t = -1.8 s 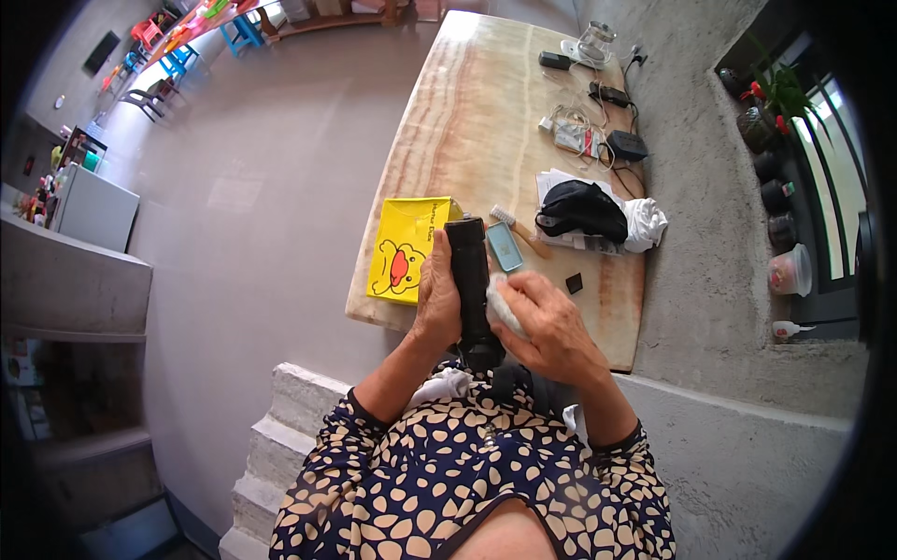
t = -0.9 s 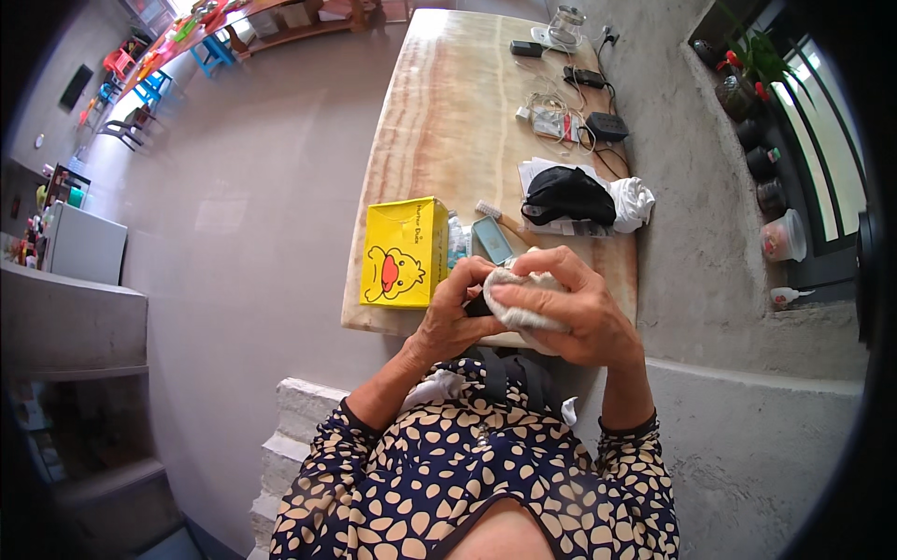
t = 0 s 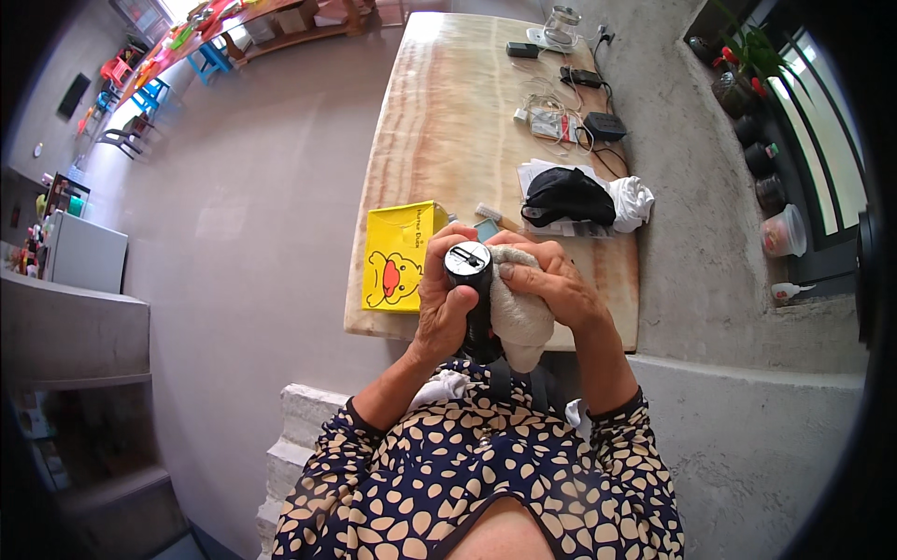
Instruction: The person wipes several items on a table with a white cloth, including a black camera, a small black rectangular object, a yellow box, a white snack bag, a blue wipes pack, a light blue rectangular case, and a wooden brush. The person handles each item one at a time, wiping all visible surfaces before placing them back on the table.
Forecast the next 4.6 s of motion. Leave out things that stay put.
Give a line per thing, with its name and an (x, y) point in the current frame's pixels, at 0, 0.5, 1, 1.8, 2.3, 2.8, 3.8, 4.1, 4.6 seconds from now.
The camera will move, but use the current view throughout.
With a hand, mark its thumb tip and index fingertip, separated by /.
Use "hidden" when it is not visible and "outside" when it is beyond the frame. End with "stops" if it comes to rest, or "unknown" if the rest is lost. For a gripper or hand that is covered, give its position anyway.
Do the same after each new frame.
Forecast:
black flashlight: (474, 297) (451, 281) (434, 261) (434, 269) (447, 303) (435, 260) (427, 248) (437, 255) (452, 271)
white wiping cloth: (520, 308) (492, 309) (485, 318) (475, 328) (509, 357) (482, 347) (470, 311) (507, 289) (498, 336)
left hand: (475, 294)/(467, 238) (435, 255)/(436, 225) (383, 219)/(408, 216) (373, 236)/(426, 223) (389, 234)/(456, 234) (381, 209)/(415, 212) (369, 207)/(408, 212) (392, 213)/(424, 215) (421, 219)/(462, 254)
right hand: (503, 272)/(480, 271) (484, 313)/(475, 276) (479, 335)/(484, 295) (472, 335)/(474, 298) (487, 317)/(467, 325) (509, 293)/(478, 288) (456, 317)/(473, 277) (477, 320)/(476, 286) (491, 312)/(492, 297)

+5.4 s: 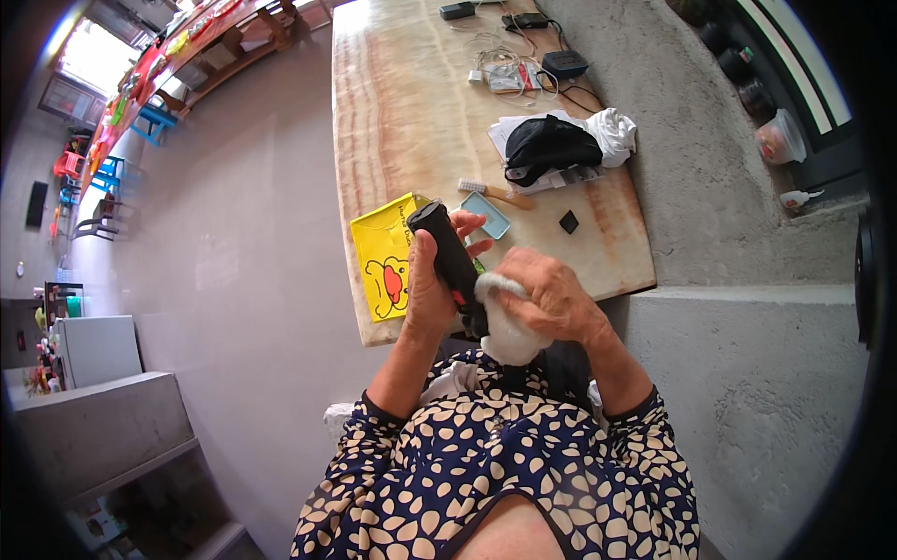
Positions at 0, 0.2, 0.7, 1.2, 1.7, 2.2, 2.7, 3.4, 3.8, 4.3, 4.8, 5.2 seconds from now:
black flashlight: (453, 272) (460, 277) (463, 280) (525, 246) (587, 240) (634, 180) (635, 171) stops
white wiping cloth: (509, 321) (508, 256) (501, 300) (561, 274) (595, 330) (617, 314) (622, 320) (620, 311) (621, 301) (607, 218) (574, 244) (569, 230)
small black ribbed rectangular piece: (569, 221) (569, 221) (569, 221) (569, 221) (569, 221) (569, 221) (569, 221) (569, 221) (572, 235) (595, 225) (557, 250) (548, 232)
left hand: (405, 232)/(461, 219) (403, 231)/(464, 224) (408, 234)/(460, 229) (521, 227)/(525, 220) (594, 221)/(585, 219) (636, 191)/(634, 171) (640, 183)/(637, 161) (574, 232)/(557, 217) (575, 239)/(562, 231) (587, 228)/(586, 220) (546, 254)/(542, 237) (537, 244)/(529, 221)
right hand: (496, 301)/(491, 283) (500, 255)/(500, 234) (481, 300)/(497, 290) (524, 289)/(542, 252) (600, 318)/(604, 316) (623, 308)/(624, 302) (629, 315)/(628, 309) (627, 308)/(628, 294) (628, 296)/(629, 284) (604, 241)/(607, 214) (572, 275)/(565, 245) (559, 253)/(563, 220)

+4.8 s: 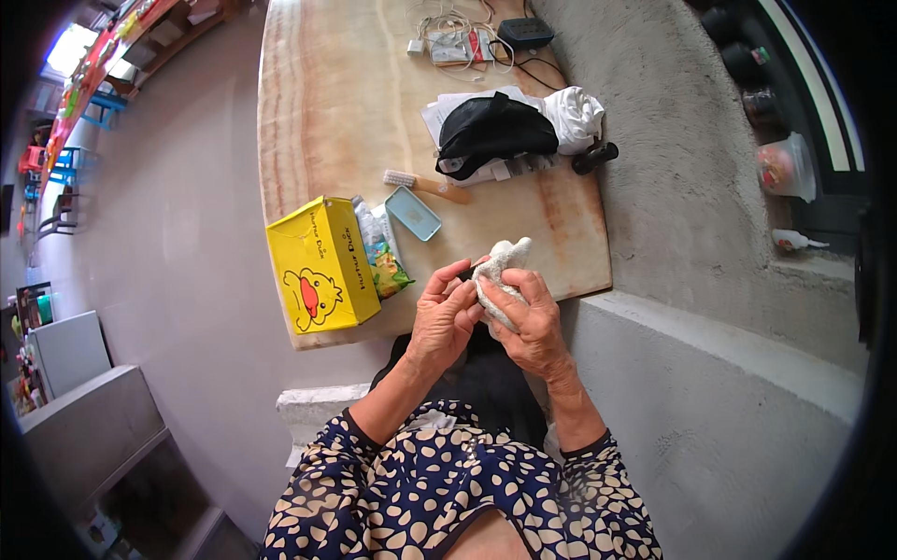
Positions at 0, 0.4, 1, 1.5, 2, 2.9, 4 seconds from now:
white wiping cloth: (498, 280) (486, 272) (483, 311) (491, 354) (468, 393) (469, 378) (472, 392)
small black ribbed rectangular piece: (474, 287) (452, 281) (434, 297) (437, 323) (439, 368) (444, 350) (449, 366)
left hand: (464, 285)/(463, 261) (444, 286)/(438, 253) (432, 291)/(439, 248) (443, 329)/(449, 285) (446, 371)/(462, 340) (449, 347)/(461, 331) (440, 350)/(467, 324)
right hand: (494, 315)/(483, 285) (473, 297)/(477, 263) (467, 325)/(471, 289) (487, 361)/(494, 337) (468, 398)/(471, 390) (465, 368)/(487, 352) (452, 389)/(477, 378)

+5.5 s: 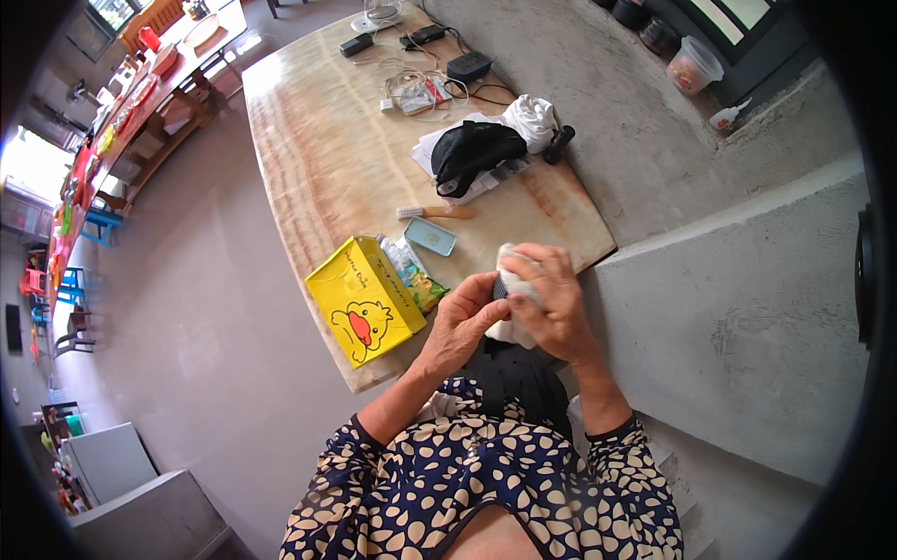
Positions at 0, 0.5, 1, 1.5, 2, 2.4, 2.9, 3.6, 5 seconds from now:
white wiping cloth: (514, 294) (520, 291) (537, 312) (552, 320) (522, 316) (514, 300) (539, 300) (535, 322) (556, 303)
small black ribbed rectangular piece: (499, 288) (498, 269) (510, 292) (515, 294) (508, 286) (505, 273) (516, 281) (531, 292) (576, 249)
left hand: (502, 299)/(507, 275) (476, 281)/(491, 269) (487, 287)/(503, 274) (500, 291)/(515, 274) (490, 281)/(513, 268) (491, 279)/(513, 266) (507, 290)/(503, 268) (512, 300)/(517, 289) (561, 280)/(554, 262)
right hand: (510, 293)/(513, 265) (509, 306)/(513, 267) (542, 293)/(552, 259) (565, 283)/(562, 280) (515, 331)/(517, 306) (498, 313)/(514, 279) (525, 298)/(541, 271) (538, 292)/(538, 281) (575, 263)/(565, 259)

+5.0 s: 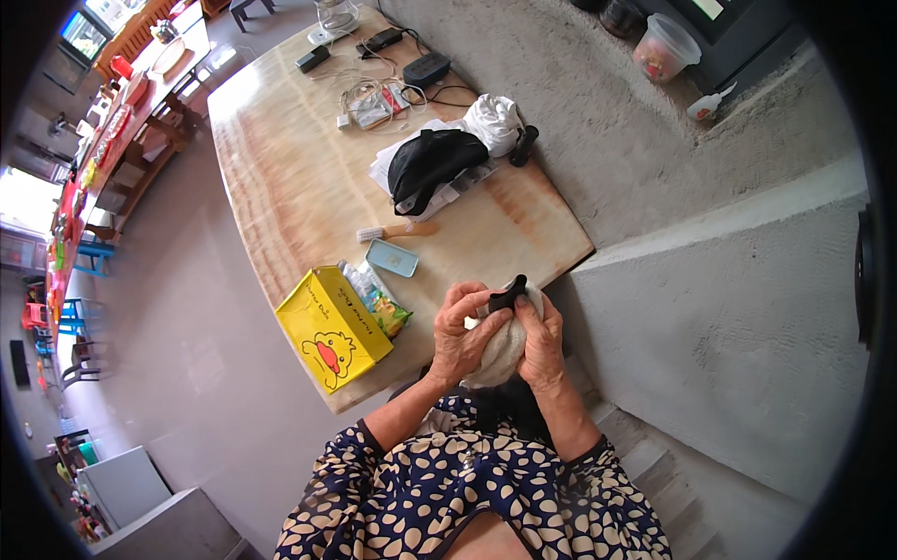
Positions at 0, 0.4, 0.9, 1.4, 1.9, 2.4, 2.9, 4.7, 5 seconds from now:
white wiping cloth: (502, 340) (539, 282) (530, 285) (562, 296) (573, 306) (539, 310) (416, 324) (372, 262) (385, 320)
small black ribbed rectangular piece: (507, 294) (518, 250) (512, 204) (513, 181) (503, 170) stops
yellow duck box: (334, 329) (334, 329) (334, 329) (334, 329) (334, 329) (334, 329) (351, 336) (400, 325) (426, 320)
left hand: (506, 314)/(498, 297) (515, 274)/(510, 267) (518, 227)/(509, 226) (517, 199)/(509, 194) (513, 187)/(502, 184) (429, 258)/(412, 249) (305, 362)/(312, 366) (365, 357)/(360, 332) (389, 353)/(380, 325)
right hand: (522, 296)/(512, 291) (557, 252)/(545, 248) (538, 264)/(530, 270) (570, 279)/(565, 285) (583, 290)/(577, 294) (544, 289)/(536, 293) (413, 317)/(411, 300) (370, 284)/(370, 247) (353, 349)/(340, 312)

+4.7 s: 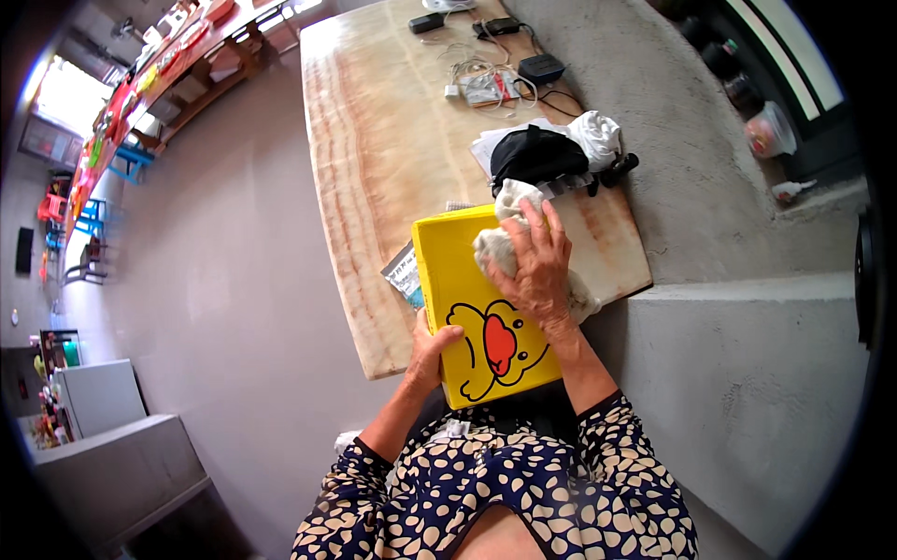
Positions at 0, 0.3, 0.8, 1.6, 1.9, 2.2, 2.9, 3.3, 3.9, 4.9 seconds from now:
white wiping cloth: (506, 234) (517, 294) (559, 248) (604, 298) (547, 322) (561, 325) (531, 383) (530, 346) (579, 339) (619, 329)
yellow duck box: (488, 305) (518, 307) (530, 326) (539, 339) (543, 338) (537, 336) (524, 326) (513, 325) (506, 318) (509, 329)
left hand: (458, 328)/(448, 302) (485, 330)/(474, 299) (500, 347)/(480, 309) (508, 367)/(490, 317) (513, 363)/(494, 317) (506, 364)/(491, 318) (489, 343)/(483, 320) (473, 338)/(476, 316) (466, 345)/(477, 320) (462, 314)/(487, 304)
right hand: (494, 255)/(511, 219) (468, 316)/(477, 275) (553, 226)/(575, 191) (610, 263)/(643, 239) (521, 344)/(529, 315) (544, 330)/(554, 306) (501, 395)/(511, 371) (503, 358)/(513, 322) (581, 331)/(610, 303) (599, 347)/(641, 309)

